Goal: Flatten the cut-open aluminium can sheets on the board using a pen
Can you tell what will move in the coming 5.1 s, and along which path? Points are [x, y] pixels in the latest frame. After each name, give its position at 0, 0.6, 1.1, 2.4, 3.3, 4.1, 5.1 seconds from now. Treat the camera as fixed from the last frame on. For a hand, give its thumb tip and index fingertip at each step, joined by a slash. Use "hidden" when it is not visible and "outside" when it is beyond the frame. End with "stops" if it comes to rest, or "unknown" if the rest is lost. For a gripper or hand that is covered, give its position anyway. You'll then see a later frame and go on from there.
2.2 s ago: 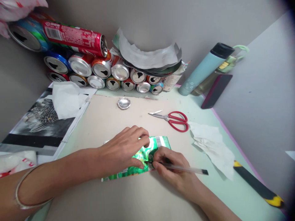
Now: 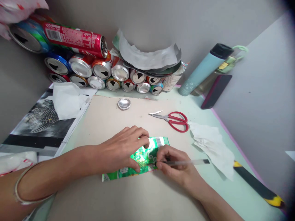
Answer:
right hand: [156, 163]/[161, 167] [158, 155]/[162, 164] [158, 158]/[162, 166] [158, 159]/[163, 168] [158, 161]/[163, 169] [158, 163]/[162, 171] [158, 159]/[162, 168]

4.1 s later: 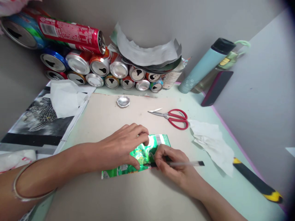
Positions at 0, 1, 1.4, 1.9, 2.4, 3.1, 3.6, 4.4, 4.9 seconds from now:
right hand: [157, 160]/[162, 168] [157, 156]/[162, 165] [158, 155]/[161, 164] [159, 154]/[162, 163] [157, 155]/[161, 163] [157, 153]/[161, 162] [156, 155]/[160, 163] [155, 156]/[159, 163] [156, 158]/[160, 166]

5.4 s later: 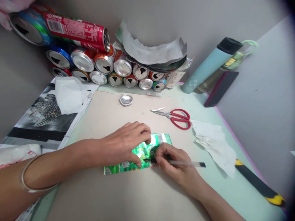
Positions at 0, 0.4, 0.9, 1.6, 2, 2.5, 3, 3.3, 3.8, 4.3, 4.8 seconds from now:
left hand: [139, 166]/[147, 146] [139, 167]/[147, 146] [139, 166]/[147, 147] [139, 166]/[147, 146] [135, 162]/[147, 146] stops
right hand: [158, 156]/[162, 164] [159, 157]/[164, 165] [157, 158]/[162, 165] [157, 159]/[163, 167] [157, 157]/[163, 167] [157, 153]/[154, 160] [155, 155]/[153, 161] [155, 155]/[153, 161] [155, 157]/[153, 163] stops

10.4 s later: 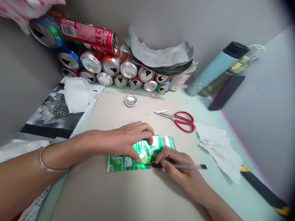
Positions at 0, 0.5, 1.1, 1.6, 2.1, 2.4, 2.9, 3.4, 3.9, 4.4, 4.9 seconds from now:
right hand: [161, 158]/[157, 168] [159, 155]/[154, 161] [158, 157]/[153, 163] [158, 157]/[154, 163] [159, 157]/[155, 165] [159, 159]/[154, 165] [158, 158]/[154, 165] [159, 158]/[155, 167] [159, 158]/[152, 161] [159, 159]/[152, 163] [159, 158]/[152, 164]

